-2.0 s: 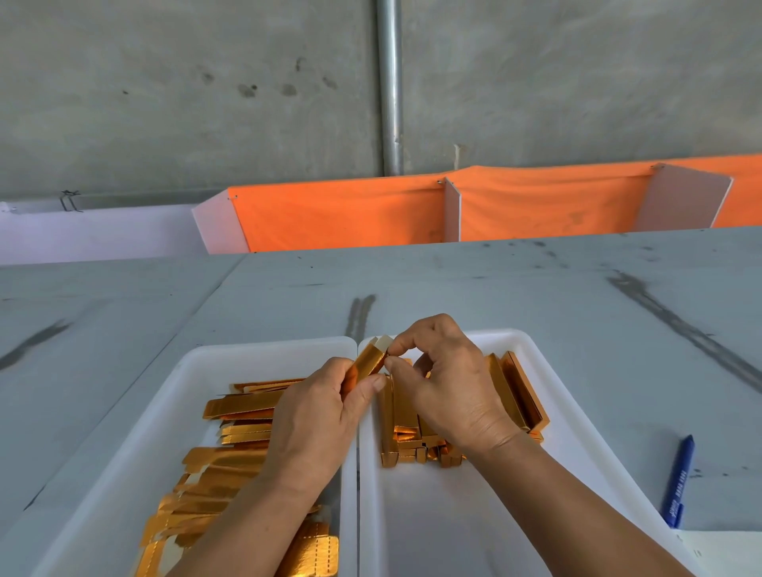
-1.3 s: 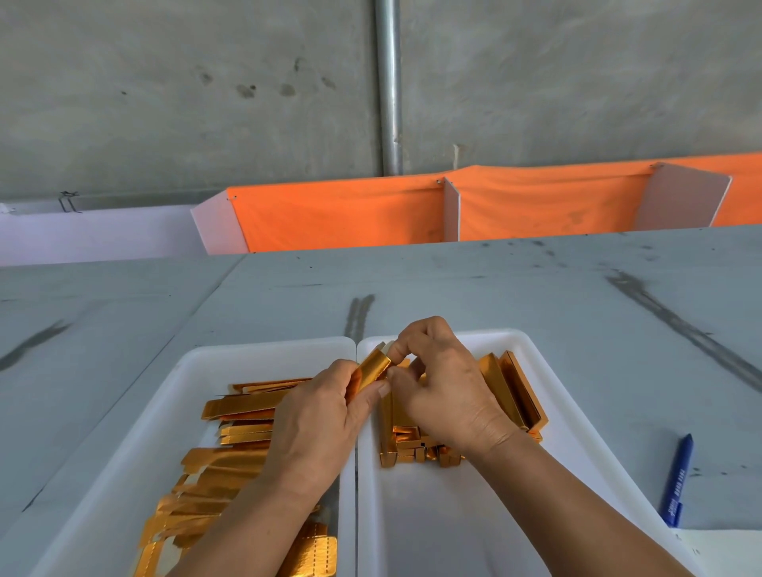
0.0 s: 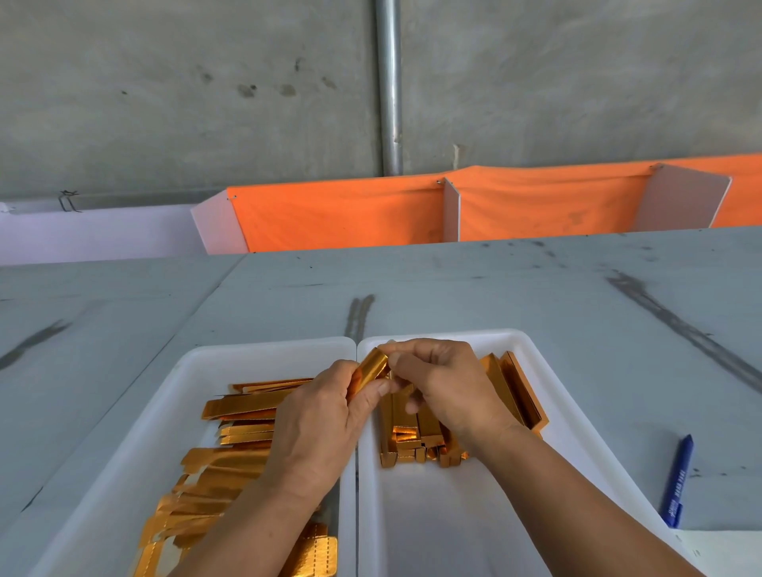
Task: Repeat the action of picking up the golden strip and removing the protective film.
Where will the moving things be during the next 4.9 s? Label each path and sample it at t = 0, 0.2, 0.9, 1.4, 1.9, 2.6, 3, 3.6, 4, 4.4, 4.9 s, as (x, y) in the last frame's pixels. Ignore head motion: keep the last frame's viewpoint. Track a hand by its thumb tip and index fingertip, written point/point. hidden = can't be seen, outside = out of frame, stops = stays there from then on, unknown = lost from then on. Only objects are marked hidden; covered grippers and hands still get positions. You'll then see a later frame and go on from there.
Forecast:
right hand: (392, 351)/(374, 350) (388, 352)/(372, 350) (383, 356)/(370, 342) (413, 339)/(390, 350) (396, 344)/(389, 356) (397, 352)/(394, 357) (394, 353)/(395, 355) (402, 356)/(383, 350) (394, 352)/(386, 353) (387, 355)/(379, 358) (385, 357)/(376, 347)

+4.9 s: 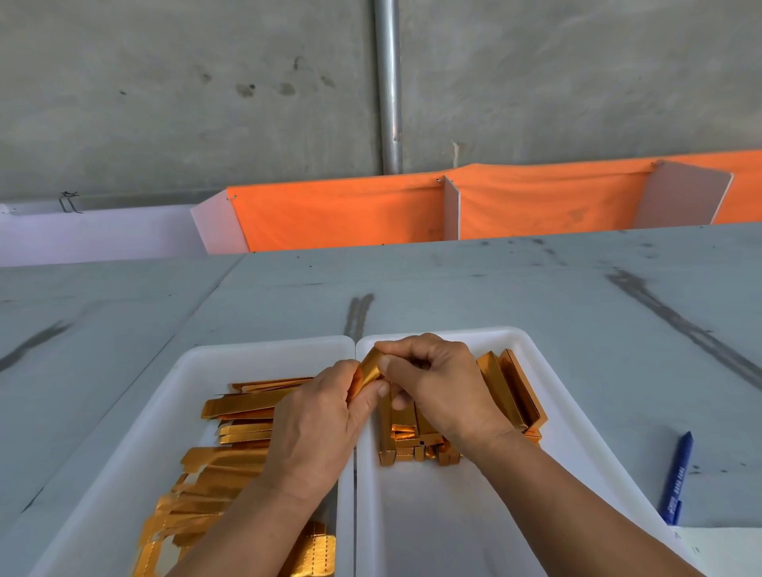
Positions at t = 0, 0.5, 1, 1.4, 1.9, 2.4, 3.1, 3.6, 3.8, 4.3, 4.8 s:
golden strip (narrow foil carton): (361, 377) (354, 371) (343, 342) (349, 351) (357, 375) (356, 371) (357, 373) (362, 380) (364, 379) (364, 378) (369, 382)
left hand: (389, 386)/(365, 385) (389, 383)/(353, 334) (346, 341)/(363, 329) (371, 360)/(358, 354) (387, 376)/(365, 360) (377, 375)/(357, 351) (382, 374)/(360, 356) (389, 382)/(368, 363) (390, 381)/(369, 362) (392, 385)/(372, 361) (398, 393)/(381, 355)
right hand: (382, 356)/(373, 345) (392, 352)/(387, 359) (378, 365)/(377, 368) (376, 348)/(378, 354) (384, 339)/(387, 340) (390, 345)/(382, 341) (382, 356)/(373, 344) (386, 357)/(375, 363) (395, 344)/(381, 352) (392, 343)/(378, 332) (395, 341)/(385, 342)

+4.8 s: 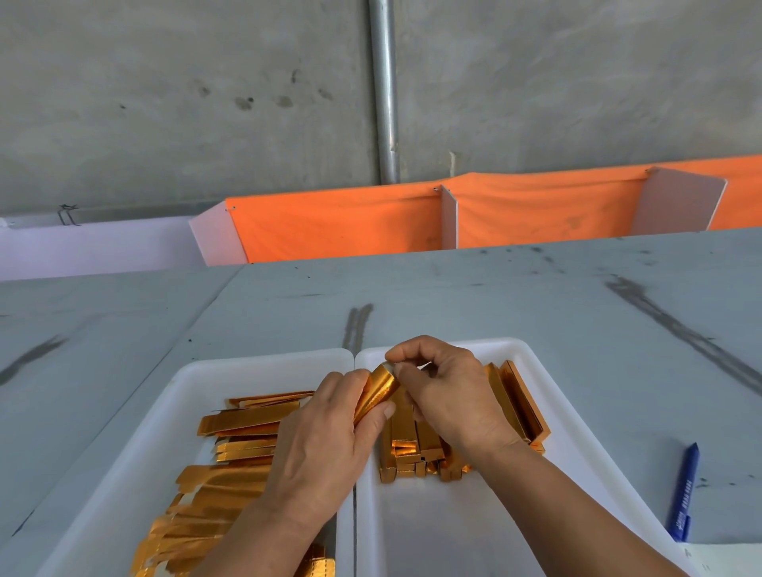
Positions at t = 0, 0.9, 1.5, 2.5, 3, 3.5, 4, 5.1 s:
left hand: (398, 409)/(380, 369) (395, 404)/(379, 362) (391, 401)/(370, 363) (399, 408)/(385, 376) (401, 412)/(384, 377) (391, 401)/(372, 356) stops
right hand: (394, 355)/(383, 356) (393, 355)/(379, 367) (379, 371)/(371, 365) (387, 375)/(386, 369) (395, 374)/(386, 375) (389, 377)/(364, 370) (386, 374)/(366, 365) (391, 363)/(382, 351)

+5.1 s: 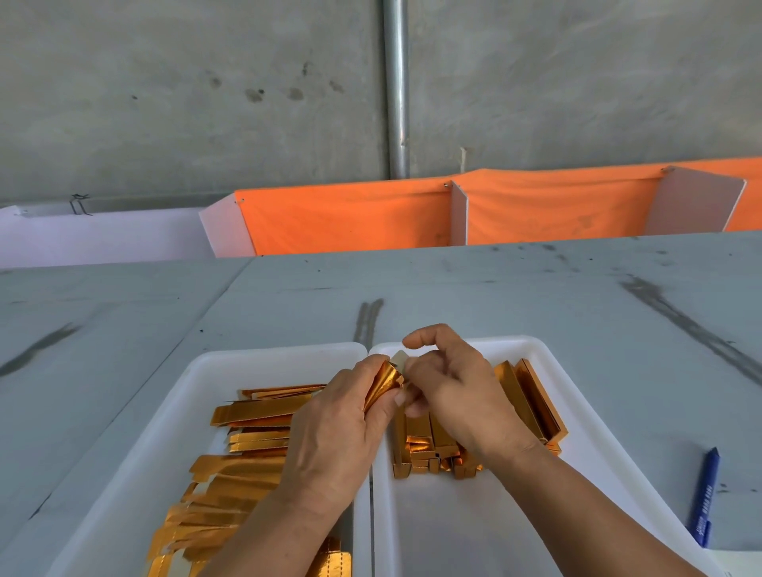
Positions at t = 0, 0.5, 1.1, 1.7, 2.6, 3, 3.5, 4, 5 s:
right hand: (408, 358)/(400, 345) (403, 360)/(392, 363) (398, 364)/(396, 367) (401, 366)/(400, 369) (401, 366)/(397, 371) (407, 369)/(391, 368) (407, 367)/(393, 365) (405, 365)/(394, 368) (407, 369)/(390, 362)

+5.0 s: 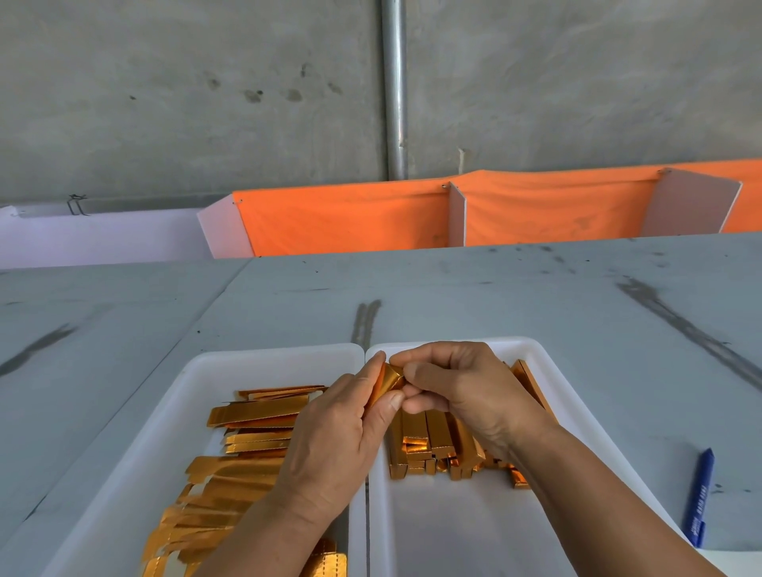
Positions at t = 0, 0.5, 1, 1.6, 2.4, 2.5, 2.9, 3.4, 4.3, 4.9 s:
golden strip (narrow foil carton): (381, 388) (380, 387) (377, 389) (372, 386) (373, 379) (374, 381) (372, 379) (371, 377) (364, 365) (424, 385)
left hand: (402, 395)/(388, 335) (402, 394)/(386, 335) (397, 393)/(381, 335) (397, 390)/(377, 332) (394, 383)/(391, 344) (396, 384)/(393, 346) (395, 383)/(389, 345) (393, 385)/(387, 347) (373, 368)/(374, 332) (323, 347)/(325, 331)
right hand: (403, 370)/(386, 363) (402, 367)/(393, 365) (396, 370)/(387, 368) (400, 374)/(387, 372) (398, 355)/(400, 356) (397, 360)/(403, 357) (391, 364)/(393, 351) (391, 365)/(393, 354) (380, 364)/(380, 365) (437, 355)/(433, 368)

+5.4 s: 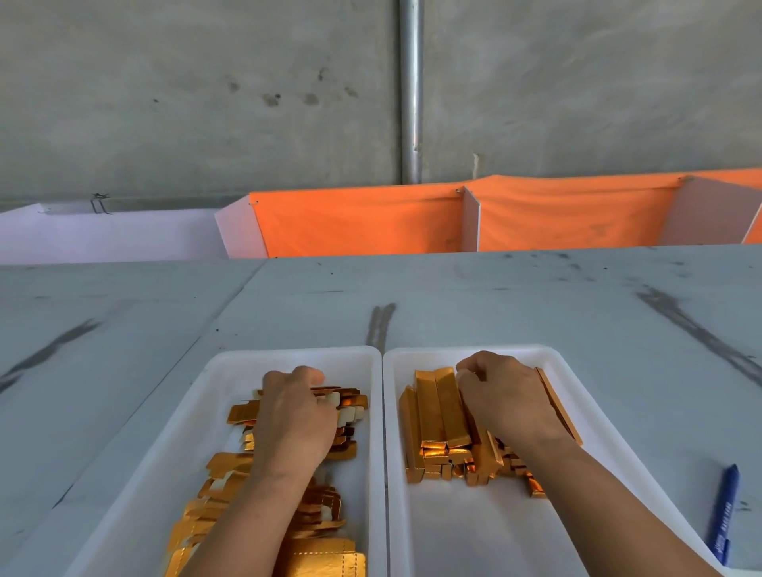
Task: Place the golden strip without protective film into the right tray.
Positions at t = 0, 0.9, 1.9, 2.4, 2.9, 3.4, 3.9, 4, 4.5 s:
golden strip (narrow foil carton): hidden (334, 445) (364, 374) (391, 399) (390, 401) (382, 382) (386, 383) (386, 384) (390, 389)
left hand: (311, 394)/(317, 366) (325, 438)/(327, 407) (357, 363)/(358, 345) (422, 399)/(404, 361) (425, 410)/(403, 363) (411, 392)/(389, 390) (413, 394)/(388, 394) (414, 394)/(389, 394) (417, 400)/(392, 375)
right hand: (468, 362)/(455, 360) (445, 368)/(432, 373) (431, 362)/(424, 379) (411, 373)/(402, 365) (427, 359)/(413, 368) (430, 358)/(422, 359) (414, 364)/(408, 362) (415, 366)/(404, 365) (408, 389)/(405, 376)

